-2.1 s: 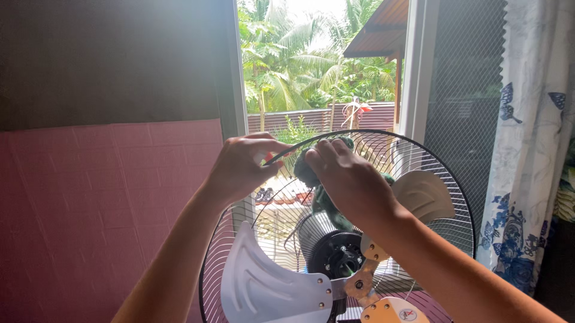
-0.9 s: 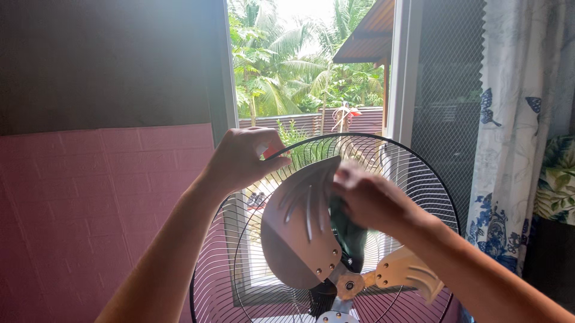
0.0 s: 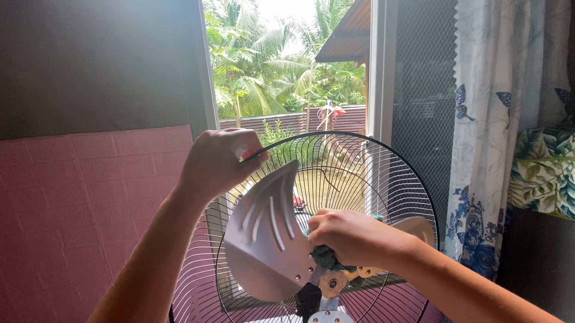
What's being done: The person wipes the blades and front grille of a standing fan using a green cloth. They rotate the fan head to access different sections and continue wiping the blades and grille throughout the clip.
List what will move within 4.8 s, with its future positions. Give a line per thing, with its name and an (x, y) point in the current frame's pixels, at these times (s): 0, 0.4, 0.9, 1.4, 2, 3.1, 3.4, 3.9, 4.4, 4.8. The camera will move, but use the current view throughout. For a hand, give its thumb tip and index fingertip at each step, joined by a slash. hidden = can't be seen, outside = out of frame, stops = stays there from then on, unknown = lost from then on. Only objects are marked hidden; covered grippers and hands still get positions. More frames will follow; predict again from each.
green cloth: (327, 256) (324, 248) (332, 243) (332, 195) (341, 254) (306, 210) (289, 211) (272, 231) (299, 224) (325, 225)
standing fan with black wire grille: (314, 258) (315, 257) (319, 256) (323, 257) (326, 258) (324, 252) (320, 254) stops
left hand: (269, 154)/(257, 156) (270, 156)/(257, 157) (281, 154)/(268, 147) (312, 143)/(297, 139) (313, 142)/(295, 140) (312, 137)/(290, 139) (309, 138)/(288, 138) (312, 136)/(291, 137) stops
right hand: (330, 252)/(321, 253) (332, 240)/(311, 235) (336, 230)/(327, 230) (338, 179)/(336, 165) (352, 255)/(342, 247) (311, 190)/(304, 183) (299, 206)/(291, 198) (281, 249)/(276, 241) (303, 208)/(293, 202) (328, 203)/(318, 192)

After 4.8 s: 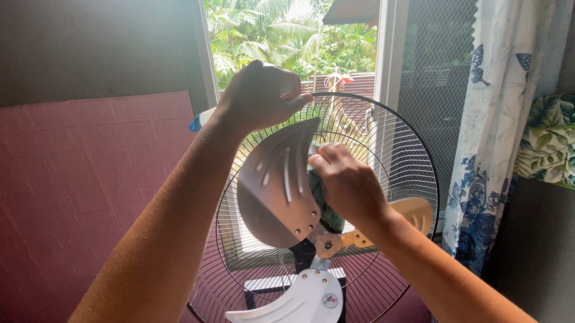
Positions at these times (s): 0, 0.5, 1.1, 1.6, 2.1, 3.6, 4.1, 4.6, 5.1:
green cloth: (322, 193) (325, 197) (337, 167) (346, 220) (354, 195) (357, 241) (355, 224) (367, 164) (356, 219)
brush with white and blue handle: (205, 118) (203, 125) (200, 126) (200, 128) (203, 128) (204, 129) (203, 130) hidden hidden
left hand: (310, 100)/(291, 98) (313, 103)/(289, 102) (311, 115)/(289, 106) (313, 112)/(290, 106) (313, 114)/(291, 108) (316, 108)/(293, 106) (316, 108)/(292, 106) (312, 109)/(288, 108) (309, 106)/(285, 110)
right hand: (326, 170)/(316, 159) (335, 184)/(321, 173) (343, 150)/(341, 143) (358, 211)/(334, 203) (360, 179)/(357, 164) (357, 235)/(363, 221) (355, 214)/(355, 198) (379, 157)/(373, 144) (355, 200)/(341, 184)

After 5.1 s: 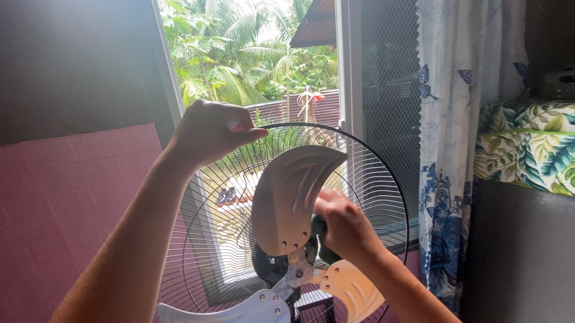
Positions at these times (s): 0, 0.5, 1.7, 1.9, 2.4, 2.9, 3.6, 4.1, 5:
green cloth: (321, 238) (326, 266) (314, 264) (323, 258) (329, 259) (266, 256) (218, 194) (249, 227) (296, 251)
standing fan with black wire grille: (283, 249) (286, 248) (286, 250) (285, 248) (279, 250) (272, 252) (271, 248) stops
right hand: (319, 219)/(303, 205) (338, 260)/(330, 252) (326, 255)/(314, 237) (336, 254)/(319, 235) (351, 276)/(332, 253) (277, 271)/(265, 250) (225, 211)/(219, 210) (264, 265)/(277, 259) (283, 241)/(267, 243)

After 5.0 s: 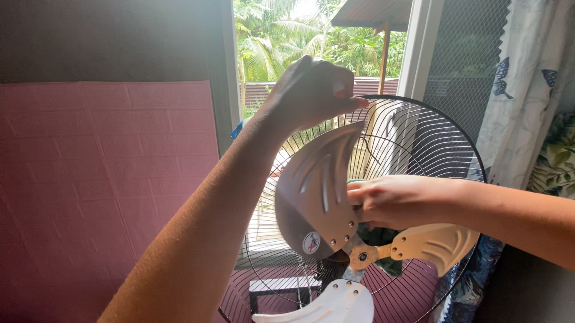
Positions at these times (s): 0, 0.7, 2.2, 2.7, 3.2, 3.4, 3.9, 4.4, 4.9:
green cloth: (373, 235) (399, 248) (354, 252) (353, 251) (350, 242) (363, 254) (353, 247) (378, 238) (408, 266)
standing fan with black wire grille: (346, 228) (346, 229) (338, 225) (337, 230) (335, 223) (337, 225) (331, 227) (343, 224) (346, 227)
brush with white and blue handle: (241, 128) (245, 127) (251, 126) (252, 123) stops
right hand: (359, 223)/(338, 222) (404, 247)/(384, 234) (345, 207)/(346, 198) (347, 192)/(345, 185) (356, 186)/(354, 176) (355, 184)/(359, 181) (349, 185)/(360, 185) (395, 189)/(389, 190) (441, 230)/(447, 228)

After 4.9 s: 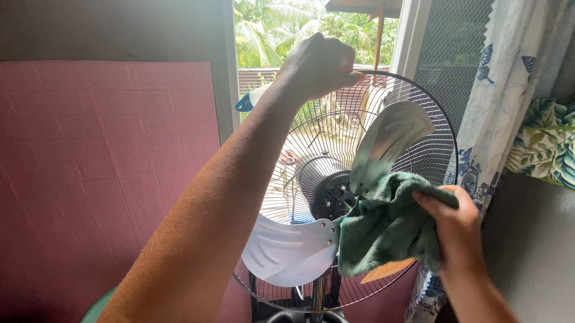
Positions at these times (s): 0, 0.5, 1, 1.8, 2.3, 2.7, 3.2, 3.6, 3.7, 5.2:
green cloth: (391, 224) (359, 211) (346, 253) (316, 213) (317, 213) (325, 221) (328, 288) (359, 217) (361, 217) (344, 241)
brush with white and blue handle: (254, 97) (250, 101) (248, 101) (246, 101) (246, 102) (243, 102) (240, 103) hidden hidden hidden
left hand: (364, 78)/(343, 72) (359, 77)/(339, 71) (359, 77)/(338, 72) (355, 79)/(336, 72) (357, 79)/(336, 74) (355, 79)/(336, 75) (353, 81)/(331, 77) (351, 84)/(330, 79) stops
right hand: (419, 191)/(425, 191) (347, 239)/(350, 206) (344, 283)/(336, 249) (300, 251)/(306, 225) (300, 256)/(307, 239) (311, 254)/(314, 231) (327, 258)/(338, 241) (342, 245)/(350, 235) (343, 243)/(351, 234) (315, 262)/(320, 245)

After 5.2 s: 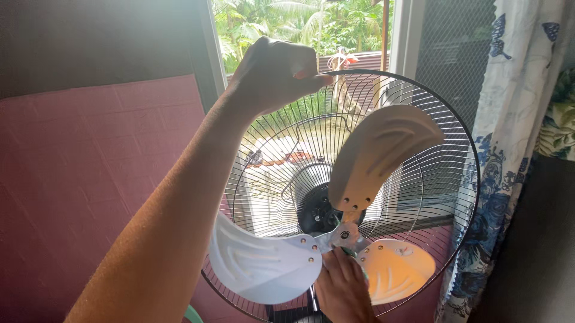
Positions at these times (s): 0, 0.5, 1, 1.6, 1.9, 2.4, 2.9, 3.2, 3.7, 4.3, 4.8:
green cloth: (347, 254) (330, 249) (321, 288) (344, 255) (361, 262) (383, 266) (362, 128) (388, 125) (433, 130) (433, 145) (457, 174)
standing fan with black wire grille: (329, 208) (329, 206) (326, 209) (326, 212) (328, 211) (334, 216) (327, 219) (325, 218) (328, 216) (334, 220) (337, 218)
brush with white and blue handle: hidden hidden hidden (206, 117) hidden hidden hidden (205, 116) (218, 99) (233, 78) (282, 106)
left hand: (329, 84)/(303, 81) (328, 81)/(303, 80) (327, 82)/(303, 81) (324, 84)/(299, 80) (325, 81)/(298, 80) (330, 83)/(300, 86) (316, 98)/(298, 91) (319, 95)/(303, 88) (317, 93)/(300, 88) (353, 89)/(328, 86) (390, 78)/(379, 74)
right hand: (316, 279)/(321, 260) (291, 270)/(299, 255) (328, 283)/(340, 252) (341, 269)/(345, 250) (348, 276)/(339, 259) (399, 267)/(395, 240) (349, 85)/(347, 35) (358, 90)/(351, 72) (408, 92)/(409, 74) (419, 109)/(427, 89) (457, 131)/(463, 119)

